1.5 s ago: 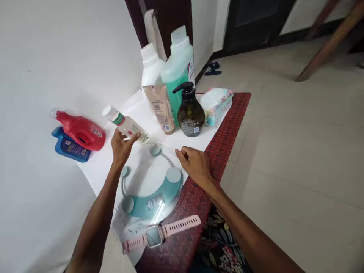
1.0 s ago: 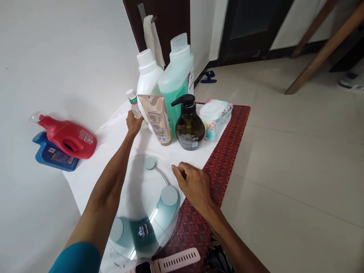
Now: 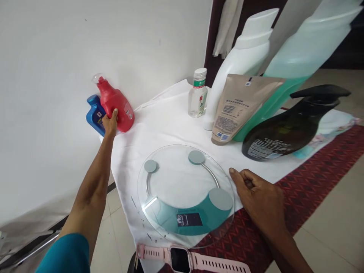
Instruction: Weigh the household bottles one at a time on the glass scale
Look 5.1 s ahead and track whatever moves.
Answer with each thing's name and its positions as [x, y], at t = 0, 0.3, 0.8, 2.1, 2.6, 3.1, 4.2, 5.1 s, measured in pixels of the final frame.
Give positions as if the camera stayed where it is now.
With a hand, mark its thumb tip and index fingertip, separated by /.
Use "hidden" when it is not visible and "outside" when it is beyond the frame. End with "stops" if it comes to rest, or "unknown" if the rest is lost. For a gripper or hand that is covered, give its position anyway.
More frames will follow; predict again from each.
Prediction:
red detergent bottle: [115, 105] [116, 112] [108, 129] [164, 168] [166, 113] [188, 94] stops
blue plastic bottle: [96, 116] [96, 116] [96, 116] [96, 116] [96, 116] [96, 116] [103, 117] [170, 173]
left hand: [117, 109]/[116, 116] [114, 106]/[118, 121] [98, 135]/[100, 160] [147, 197]/[151, 201] [159, 116]/[146, 145] [186, 86]/[182, 109] [106, 118]/[97, 118] [172, 191]/[154, 173]
right hand: [230, 168]/[245, 191] [231, 167]/[246, 190] [230, 168]/[242, 187] [235, 170]/[243, 187] [234, 168]/[241, 185] [236, 168]/[244, 185] [229, 168]/[245, 190] [232, 169]/[240, 187]

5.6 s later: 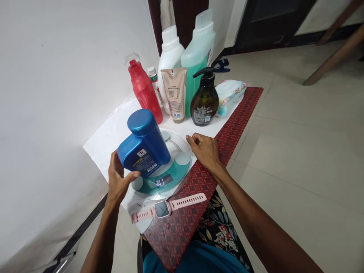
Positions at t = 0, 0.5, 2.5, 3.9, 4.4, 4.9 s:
red detergent bottle: [145, 91] [145, 91] [142, 101] [123, 142] [123, 147] [123, 147]
blue plastic bottle: [144, 146] [143, 143] [134, 102] stops
left hand: [141, 169]/[127, 148] [145, 160]/[135, 154] [114, 144]/[116, 147] [123, 146]/[122, 146] [123, 146]/[121, 146] [104, 150]/[107, 152]
right hand: [186, 137]/[195, 146] [187, 136]/[196, 146] [136, 108]/[146, 105] [121, 148]/[151, 161] [147, 155]/[156, 158] [184, 145]/[197, 157]

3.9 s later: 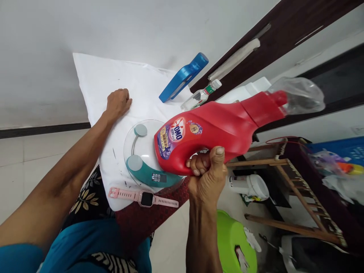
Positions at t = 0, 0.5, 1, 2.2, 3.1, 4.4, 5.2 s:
red detergent bottle: [213, 132] [208, 136] [208, 136] [127, 8] [123, 13] stops
blue plastic bottle: [182, 79] [182, 79] [182, 79] [182, 79] [186, 73] [193, 131] [195, 130]
left hand: [129, 103]/[128, 101] [130, 103]/[128, 101] [166, 108]/[157, 110] [133, 19]/[114, 43] [188, 85]/[177, 71] [183, 153]/[169, 134] [182, 150]/[172, 135]
right hand: [221, 142]/[209, 168] [230, 168]/[205, 165] [203, 161]/[193, 172] [198, 160]/[193, 173] [200, 160]/[200, 175] stops

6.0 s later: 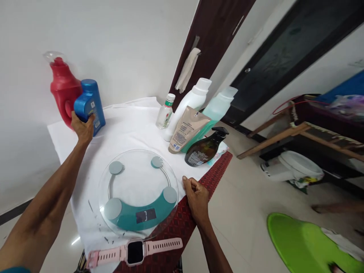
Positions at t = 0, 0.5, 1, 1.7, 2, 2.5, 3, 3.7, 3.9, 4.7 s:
small clear bottle with white cap: [166, 112] [166, 112] [167, 109] [140, 152] [142, 160] [142, 156] [143, 159] [113, 104] stops
beige squeeze tube: [187, 129] [187, 129] [187, 129] [187, 129] [187, 129] [187, 129] [187, 129] [187, 129] [187, 129] [191, 120]
left hand: [96, 113]/[81, 115] [128, 113]/[110, 98] [174, 117]/[166, 106] [150, 164]/[142, 146] [151, 177]/[142, 155] [88, 161]/[92, 164] [150, 185]/[135, 153] [123, 109]/[109, 109] unknown
right hand: [184, 176]/[190, 192] [186, 176]/[193, 192] [189, 177]/[195, 194] [186, 177]/[191, 193] [185, 178]/[189, 194] [185, 178]/[188, 194] [184, 178]/[189, 194] [187, 176]/[190, 192] [188, 175]/[192, 192] [193, 176]/[193, 191]

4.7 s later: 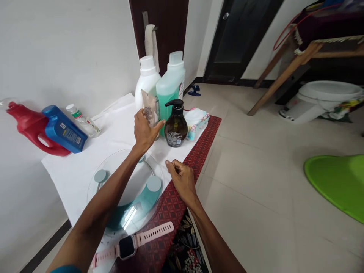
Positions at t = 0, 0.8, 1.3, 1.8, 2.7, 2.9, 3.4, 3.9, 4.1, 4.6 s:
beige squeeze tube: [150, 108] [105, 145] [95, 161] [100, 159] [65, 129] [61, 132] [65, 134] stops
dark pump bottle: [176, 127] [176, 127] [176, 127] [176, 127] [176, 127] [176, 127] [176, 127] [165, 127] [133, 138] [100, 177]
left hand: [164, 121]/[146, 110] [121, 153]/[101, 139] [114, 177]/[92, 153] [119, 176]/[104, 159] [90, 140]/[66, 140] [94, 137]/[62, 137] [184, 123]/[168, 117] [168, 111]/[158, 115] [135, 124]/[124, 128] [100, 163]/[93, 158]

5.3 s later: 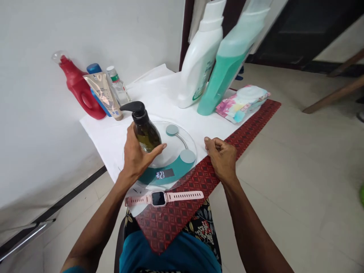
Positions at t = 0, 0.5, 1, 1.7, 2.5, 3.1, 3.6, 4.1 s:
dark pump bottle: [146, 133] [91, 116] [97, 108] stops
colorful wet wipes pack: [243, 104] [243, 104] [243, 104] [243, 104] [234, 107] [233, 113] [234, 114] [167, 137]
left hand: [163, 145]/[142, 125] [109, 118]/[86, 114] [110, 111]/[89, 108] [111, 122]/[94, 123] [133, 122]/[138, 128] [135, 123]/[138, 128] [134, 125]/[135, 129] [136, 128]/[137, 130]
right hand: [204, 137]/[208, 153] [203, 136]/[207, 152] [202, 136]/[208, 151] [229, 108]/[281, 102] [216, 105]/[249, 90] [224, 117]/[240, 104] [221, 116]/[246, 102] [164, 148]/[182, 123]

